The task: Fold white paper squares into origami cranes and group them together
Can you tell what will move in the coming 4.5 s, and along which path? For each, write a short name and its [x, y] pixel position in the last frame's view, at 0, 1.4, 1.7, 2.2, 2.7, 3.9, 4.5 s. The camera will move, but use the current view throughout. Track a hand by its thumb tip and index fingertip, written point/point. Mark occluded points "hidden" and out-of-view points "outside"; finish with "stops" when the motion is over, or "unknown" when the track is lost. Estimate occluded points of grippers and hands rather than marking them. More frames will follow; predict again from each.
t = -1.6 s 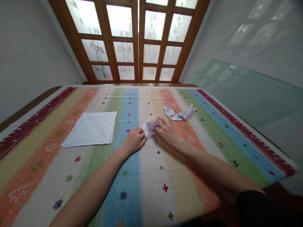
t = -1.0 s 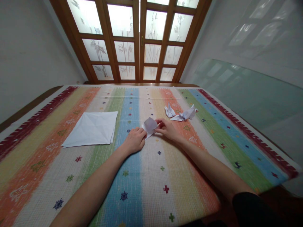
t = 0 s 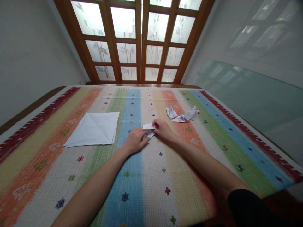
left hand: [149, 137]/[147, 135] [138, 134]/[142, 123] [139, 134]/[143, 125] [143, 136]/[143, 123] [139, 136]/[142, 125] [143, 130]/[141, 128] [143, 133]/[144, 134]
right hand: [154, 129]/[154, 128] [159, 134]/[156, 128] [156, 132]/[153, 125] [156, 126]/[155, 128] [156, 127]/[155, 127] [154, 132]/[156, 129] [155, 132]/[154, 133]

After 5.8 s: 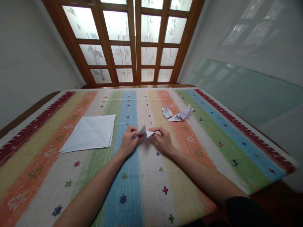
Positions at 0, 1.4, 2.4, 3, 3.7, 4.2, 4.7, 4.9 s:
partly folded white paper crane: [145, 134] [151, 124] [145, 135] [148, 132] stops
left hand: [142, 135]/[143, 136] [148, 139]/[144, 147] [138, 129]/[141, 130] [148, 143]/[146, 143] [143, 138]/[142, 140] [140, 136]/[141, 137] [144, 139]/[141, 141] [146, 141]/[144, 139]
right hand: [152, 133]/[151, 133] [155, 127]/[157, 131] [150, 132]/[152, 129] [157, 132]/[152, 129] [149, 137]/[150, 139] stops

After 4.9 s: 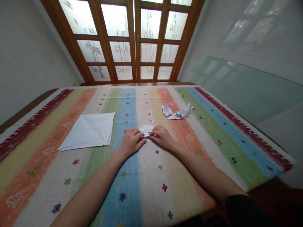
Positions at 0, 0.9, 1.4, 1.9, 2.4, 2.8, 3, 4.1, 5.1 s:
left hand: [145, 139]/[143, 137] [139, 127]/[139, 128] [140, 130]/[139, 125] [143, 140]/[141, 140] [142, 142]/[139, 145] [139, 137]/[140, 140] [139, 135]/[140, 136] [144, 139]/[142, 137] [136, 140]/[129, 142]
right hand: [148, 137]/[149, 138] [149, 132]/[150, 126] [151, 134]/[148, 130] [146, 143]/[147, 144] [146, 140]/[149, 142] [149, 143]/[149, 133] [149, 139]/[149, 132] [148, 139]/[148, 141] [150, 135]/[150, 132]

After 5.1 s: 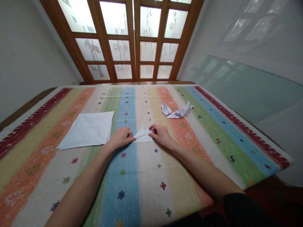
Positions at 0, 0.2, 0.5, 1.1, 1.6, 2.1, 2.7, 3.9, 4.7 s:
partly folded white paper crane: [143, 134] [144, 134] [144, 134] [145, 135] [146, 134] [148, 134] [152, 136] [148, 134] [152, 133]
left hand: [135, 139]/[128, 141] [137, 136]/[133, 138] [141, 136]/[139, 133] [140, 135]/[140, 135] [142, 139]/[143, 139] [148, 143]/[148, 139] [151, 146]/[151, 137] [146, 136]/[146, 137] [150, 143]/[151, 138]
right hand: [149, 134]/[149, 131] [149, 134]/[150, 132] [148, 133]/[147, 127] [147, 130]/[145, 132] [150, 134]/[146, 135] [155, 132]/[150, 126] [157, 131]/[156, 127] [149, 134]/[151, 125] [155, 134]/[154, 123]

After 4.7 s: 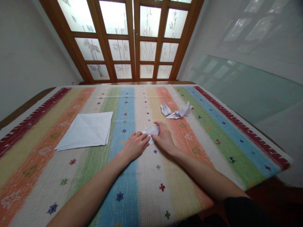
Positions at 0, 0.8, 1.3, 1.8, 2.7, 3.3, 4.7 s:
right hand: [155, 134]/[154, 123] [151, 131]/[150, 128] [152, 134]/[151, 136] [154, 133]/[152, 135] [152, 134]/[150, 133] [151, 141]/[150, 140] [153, 136]/[152, 135]

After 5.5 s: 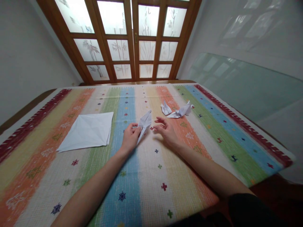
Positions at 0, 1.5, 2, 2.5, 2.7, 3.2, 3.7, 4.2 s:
partly folded white paper crane: [144, 125] [140, 122] [138, 124] [138, 124] [139, 126] [143, 135] [145, 134] [146, 135]
left hand: [142, 127]/[140, 127] [139, 127]/[139, 132] [145, 128]/[143, 129] [143, 128]/[143, 129] [143, 128]/[143, 129] [147, 131]/[148, 132] [146, 130]/[145, 139] [146, 132]/[144, 141]
right hand: [155, 126]/[156, 119] [144, 131]/[140, 129] [144, 133]/[139, 131] [145, 130]/[145, 126] [143, 127]/[147, 125] [144, 126]/[145, 128] [144, 126]/[144, 125] [146, 126]/[148, 128]

